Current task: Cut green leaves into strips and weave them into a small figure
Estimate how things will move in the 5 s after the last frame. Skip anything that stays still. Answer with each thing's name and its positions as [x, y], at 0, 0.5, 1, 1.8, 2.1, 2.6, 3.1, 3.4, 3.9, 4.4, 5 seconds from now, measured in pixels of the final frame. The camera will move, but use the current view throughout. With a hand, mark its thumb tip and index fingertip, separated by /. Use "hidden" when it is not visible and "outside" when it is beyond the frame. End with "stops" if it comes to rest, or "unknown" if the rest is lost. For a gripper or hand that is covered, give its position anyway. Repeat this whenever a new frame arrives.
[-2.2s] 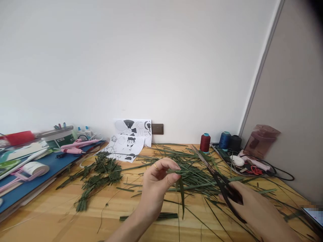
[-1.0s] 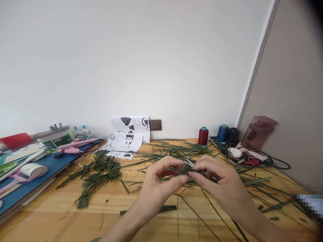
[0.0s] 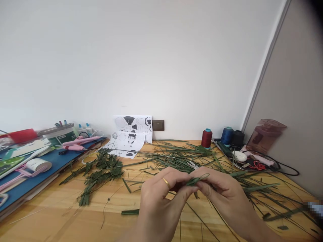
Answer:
woven leaf figure with long tails: [194, 181] [199, 185] [199, 188] [197, 191] [199, 191] [201, 191] [205, 198] [206, 201] [207, 203] stops
left hand: [195, 187]/[197, 182] [196, 183]/[199, 187] [196, 186]/[197, 188] [195, 192]/[196, 194] [195, 184]/[197, 190] [199, 188]/[200, 190] [203, 197]/[204, 199] [203, 200]/[205, 203] [205, 205]/[205, 206] [205, 202]/[205, 204] [207, 206]/[203, 207]
right hand: [194, 182]/[191, 191] [200, 184]/[200, 197] [199, 184]/[202, 200] [203, 191]/[197, 189] [201, 183]/[201, 189] [202, 181]/[201, 187] [204, 187]/[206, 193] [206, 191]/[206, 196] [205, 191]/[207, 198] [206, 192]/[207, 198] [206, 194]/[208, 201]

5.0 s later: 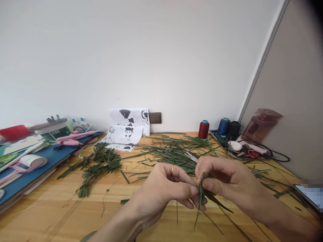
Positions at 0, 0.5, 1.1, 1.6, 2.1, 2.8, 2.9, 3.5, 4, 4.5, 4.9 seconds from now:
woven leaf figure with long tails: [201, 192] [198, 179] [197, 180] [197, 177] [188, 167] [185, 163] [185, 162] [154, 146] [154, 147] [159, 151] [165, 157]
broad green leaf strip: [125, 201] [125, 201] [125, 201] [125, 201] [125, 201] [125, 201] [125, 201] [125, 201] [125, 201] [152, 190] [153, 178]
narrow green leaf strip: [169, 196] [169, 196] [169, 196] [169, 196] [169, 196] [169, 196] [169, 196] [169, 196] [153, 179] [162, 177] hidden
left hand: [201, 192]/[198, 193] [196, 188]/[195, 182] [195, 187]/[195, 177] [189, 181]/[195, 177] [188, 170]/[185, 168] [182, 161]/[181, 157] [183, 161]/[182, 157] [153, 141]/[151, 141] [153, 143]/[152, 142] [158, 147]/[156, 146] [163, 154]/[162, 152]
right hand: [201, 181]/[203, 188] [202, 173]/[201, 177] [203, 177]/[201, 179] [198, 176]/[195, 171] [194, 170]/[190, 177] [193, 167]/[190, 163] [191, 167]/[189, 163] [160, 198]/[159, 195] [172, 178]/[172, 188] [169, 195]/[169, 196] [172, 181]/[172, 185]

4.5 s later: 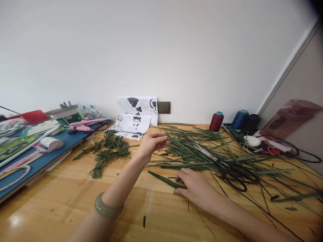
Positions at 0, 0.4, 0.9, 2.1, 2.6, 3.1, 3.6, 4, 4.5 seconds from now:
woven leaf figure with long tails: [170, 141] [176, 148] hidden hidden hidden hidden hidden hidden hidden
broad green leaf strip: [168, 181] [173, 170] hidden hidden hidden hidden hidden hidden hidden
left hand: [169, 136]/[167, 135] [175, 144]/[174, 142] [186, 143]/[185, 135] [194, 148]/[202, 156] [187, 144]/[194, 157] [200, 154]/[200, 157] [202, 155]/[199, 157] [197, 156]/[200, 144] [200, 165]/[203, 161]
right hand: [178, 185]/[179, 186] [184, 172]/[183, 176] [203, 149]/[202, 153] [202, 159]/[209, 169] [202, 161]/[205, 171] [202, 159]/[209, 170] [201, 158]/[204, 166] [202, 165]/[206, 173] [203, 160]/[209, 168]

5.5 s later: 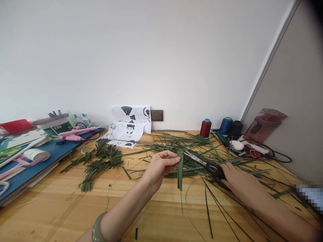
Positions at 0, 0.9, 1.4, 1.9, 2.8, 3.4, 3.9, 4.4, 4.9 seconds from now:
black-handled scissors: [211, 168] [206, 175] [200, 182] [209, 181] [230, 180] stops
broad green leaf strip: [180, 170] [185, 174] [184, 175] [182, 177] [185, 161] [180, 157] [182, 152] [184, 141] [196, 123]
left hand: [182, 158]/[177, 158] [185, 159]/[181, 161] [184, 160]/[181, 161] [185, 160]/[180, 160] [185, 160]/[183, 159] [179, 164]/[177, 157] [175, 153]/[174, 149] [160, 138]/[160, 133] [155, 149]/[153, 147]

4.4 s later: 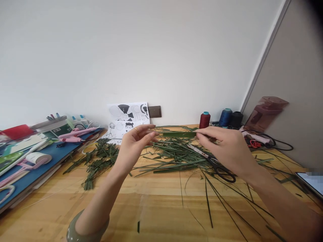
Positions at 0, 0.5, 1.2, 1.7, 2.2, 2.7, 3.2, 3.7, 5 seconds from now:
woven leaf figure with long tails: hidden hidden [177, 139] [189, 144] [193, 146] [192, 146] [195, 147] [195, 151] [186, 150]
broad green leaf strip: [180, 135] [191, 116] [190, 120] [177, 131] [180, 134] [187, 141] [179, 142] [170, 144] [168, 140]
left hand: [155, 134]/[156, 129] [155, 145]/[152, 143] [171, 132]/[170, 130] [189, 144]/[187, 142] [191, 147]/[189, 142] [189, 145]/[189, 147] [189, 147]/[191, 150] [194, 147]/[193, 147] [184, 142]/[182, 150]
right hand: [201, 136]/[194, 136] [206, 126]/[203, 127] [205, 130]/[203, 129] [199, 143]/[193, 142] [196, 143]/[192, 143] [202, 146]/[192, 142] [193, 144]/[194, 146] [192, 143]/[192, 148] [193, 152]/[187, 150]

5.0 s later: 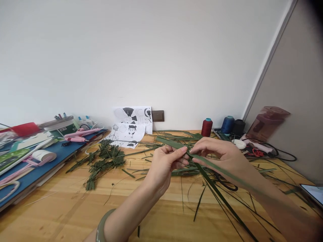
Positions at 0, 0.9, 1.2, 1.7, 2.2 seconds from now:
broad green leaf strip: [173, 144] [179, 145] [178, 139] [180, 142] [180, 142]
left hand: [188, 147]/[185, 154] [197, 157]/[196, 153] [194, 156]/[193, 153] [195, 160]/[191, 161] [192, 157]/[191, 159]
right hand: [196, 157]/[190, 155] [199, 153]/[198, 154] [198, 154]/[196, 155] [204, 160]/[195, 164] [207, 160]/[196, 161]

